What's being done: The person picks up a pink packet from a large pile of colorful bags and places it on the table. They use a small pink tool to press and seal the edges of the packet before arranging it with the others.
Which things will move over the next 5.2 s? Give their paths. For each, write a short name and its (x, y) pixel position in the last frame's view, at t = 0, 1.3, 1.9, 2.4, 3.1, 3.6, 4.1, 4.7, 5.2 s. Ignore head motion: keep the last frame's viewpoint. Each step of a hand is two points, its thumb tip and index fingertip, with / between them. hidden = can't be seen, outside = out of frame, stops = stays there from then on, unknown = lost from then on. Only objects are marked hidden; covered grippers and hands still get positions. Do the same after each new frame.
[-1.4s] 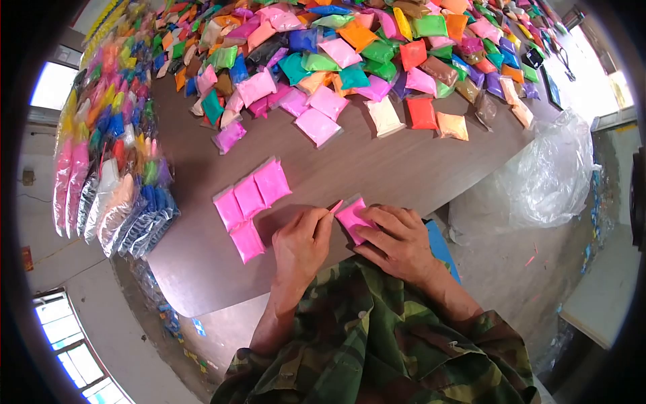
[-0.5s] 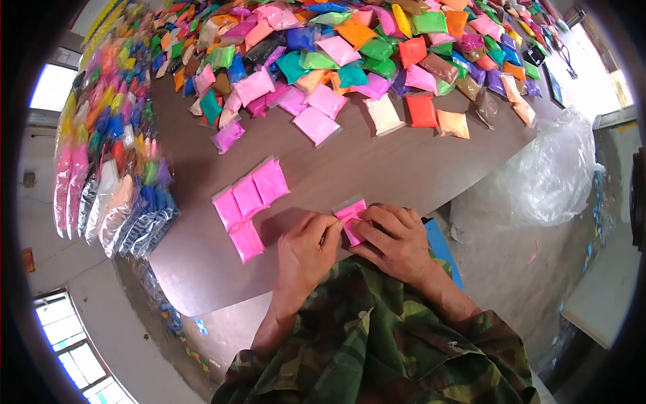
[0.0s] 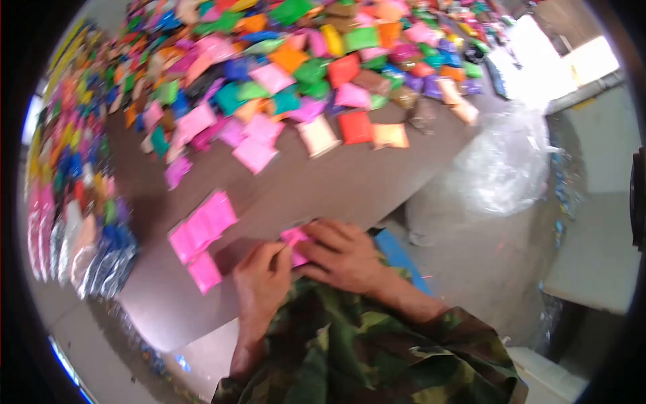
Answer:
pink packet: (297, 243) (300, 228) (298, 229) (299, 230) (300, 229) (298, 229) (296, 231) stops
small pink plastic tool: hidden (278, 226) (276, 230) (275, 233) (287, 232) (296, 232) (290, 232) (282, 233) (288, 240)
left hand: (287, 249)/(282, 248) (275, 234)/(271, 237) (275, 239)/(270, 243) (275, 242)/(270, 247) (295, 236)/(291, 240) (292, 243)/(288, 244) (287, 242)/(283, 244) (279, 239)/(274, 242) (284, 249)/(280, 252)
right hand: (306, 268)/(302, 245) (306, 245)/(312, 231) (302, 242)/(313, 232) (307, 244)/(312, 232) (308, 246)/(312, 231) (307, 245)/(311, 229) (307, 244)/(308, 229) (306, 243)/(310, 229) (305, 240)/(301, 229)

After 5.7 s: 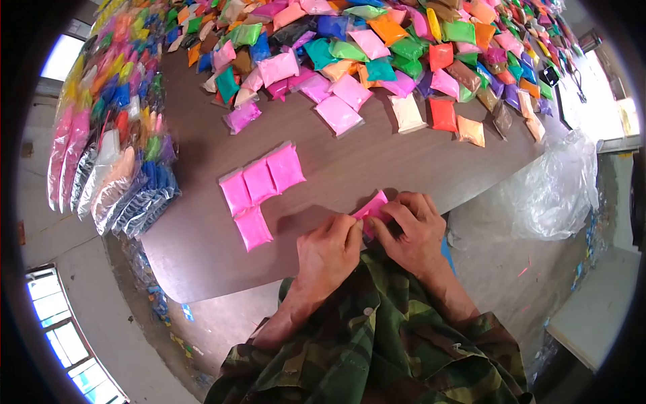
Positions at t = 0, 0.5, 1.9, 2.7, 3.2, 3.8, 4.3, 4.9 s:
pink packet: (372, 211) (372, 213) (371, 209) (306, 220) (293, 218) (292, 216) (288, 216) (282, 218)
small pink plastic tool: (360, 214) (354, 212) (341, 212) (198, 240) (202, 236) stops
left hand: (355, 222)/(349, 224) (348, 217)/(342, 220) (337, 224)/(332, 225) (199, 246)/(202, 251) (202, 244)/(204, 250) (204, 242)/(204, 247) stops
right hand: (376, 221)/(387, 208) (381, 218)/(391, 211) (369, 219)/(383, 208) (298, 256)/(297, 218) (282, 241)/(279, 212) (281, 240)/(276, 210) (285, 240)/(285, 214) (293, 233)/(288, 216)

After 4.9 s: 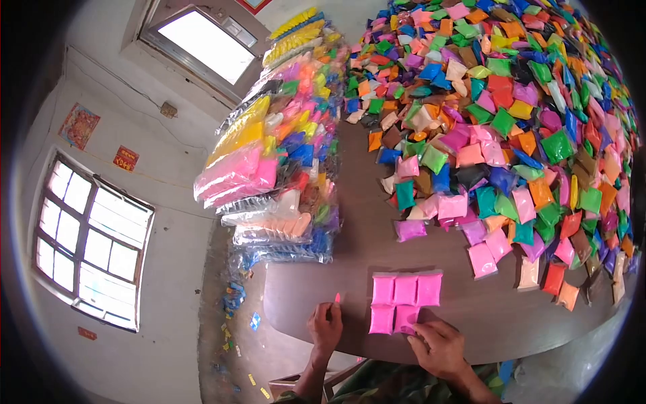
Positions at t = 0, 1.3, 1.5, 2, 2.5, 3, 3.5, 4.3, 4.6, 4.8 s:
small pink plastic tool: (337, 300) (332, 296) (333, 297) (334, 296) (336, 296) (334, 296) (335, 295) (343, 307) (342, 312) (342, 312)
pink packet: (562, 188) (562, 188) (562, 188) (562, 188) (562, 188) (563, 186) (571, 242) (460, 330) (447, 340) (446, 344)
left hand: (337, 304)/(333, 308) (332, 302)/(330, 305) (334, 303)/(332, 305) (334, 303)/(332, 306) (334, 304)/(333, 305) (334, 303)/(332, 306) (334, 303)/(333, 305) (350, 322)/(344, 316) (442, 356)/(437, 346) (443, 356)/(436, 353)
right hand: (412, 338)/(416, 326) (461, 330)/(460, 321) (540, 299)/(540, 287) (597, 242)/(601, 236) (583, 225)/(588, 221) (562, 202)/(572, 184) (576, 256)/(577, 246) (466, 340)/(465, 327) (454, 354)/(452, 342) (451, 355)/(450, 346)

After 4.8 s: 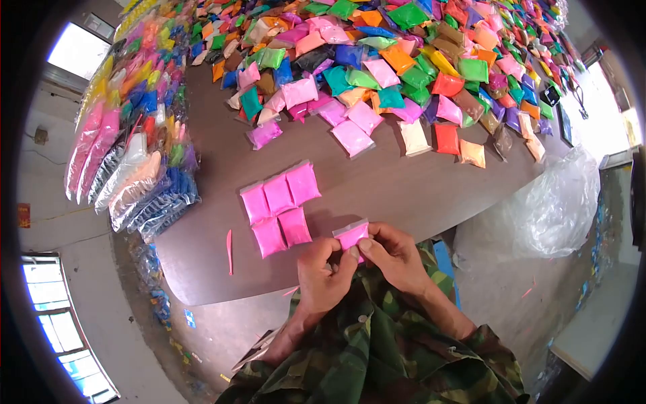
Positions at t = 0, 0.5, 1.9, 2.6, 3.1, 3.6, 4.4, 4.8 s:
pink packet: (351, 237) (356, 235) (365, 239) (371, 225) (377, 221) (380, 222) (369, 231) (378, 227)
left hand: (354, 249)/(344, 249) (356, 242)/(352, 248) (363, 236)/(363, 235) (368, 235)/(363, 235) (370, 237)/(367, 233) (367, 235)/(367, 228) (365, 230)/(362, 227) (374, 234)/(368, 230)
right hand: (362, 243)/(355, 235) (365, 241)/(362, 236) (372, 234)/(370, 233) (377, 226)/(372, 221) (380, 226)/(379, 216) (378, 232)/(380, 216) (374, 234)/(370, 226) (382, 225)/(376, 219)

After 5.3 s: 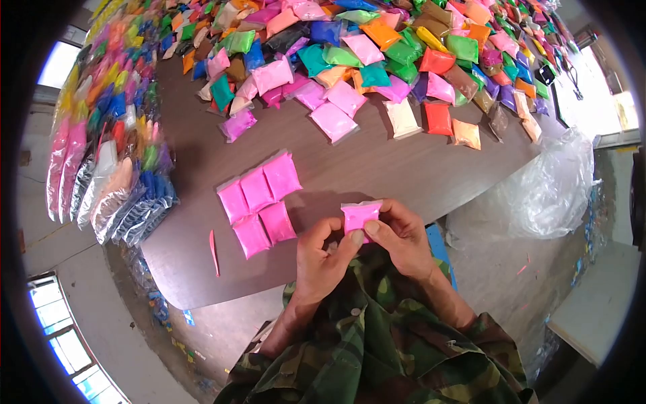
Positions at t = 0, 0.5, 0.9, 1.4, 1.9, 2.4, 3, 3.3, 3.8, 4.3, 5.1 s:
small pink plastic tool: (214, 251) (214, 251) (214, 251) (214, 251) (214, 251) (214, 251) (214, 251) (214, 251) (214, 251) (205, 246) (197, 241)
pink packet: (360, 218) (359, 215) (355, 221) (363, 219) (362, 221) (372, 214) (365, 215) (355, 224) (354, 223) (350, 220) (345, 225)
left hand: (358, 233)/(353, 225) (354, 235)/(349, 225) (349, 224)/(347, 220) (361, 231)/(357, 224) (360, 235)/(349, 229) (367, 239)/(359, 218) (362, 243)/(361, 221) (301, 254)/(294, 241) (199, 240)/(194, 233) (210, 254)/(206, 251) (208, 252)/(207, 249)
right hand: (370, 221)/(364, 213) (365, 226)/(362, 209) (361, 231)/(359, 217) (369, 224)/(365, 218) (367, 225)/(362, 211) (387, 216)/(394, 198) (383, 220)/(383, 206) (365, 239)/(364, 223) (358, 245)/(348, 233) (373, 238)/(353, 223) (354, 250)/(346, 223)

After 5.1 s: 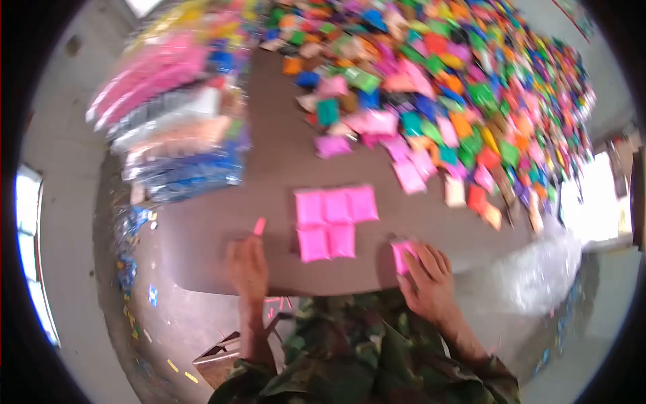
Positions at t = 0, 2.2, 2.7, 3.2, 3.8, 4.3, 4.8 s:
small pink plastic tool: (259, 228) hidden hidden (230, 245) (236, 234) (394, 241) (408, 251)

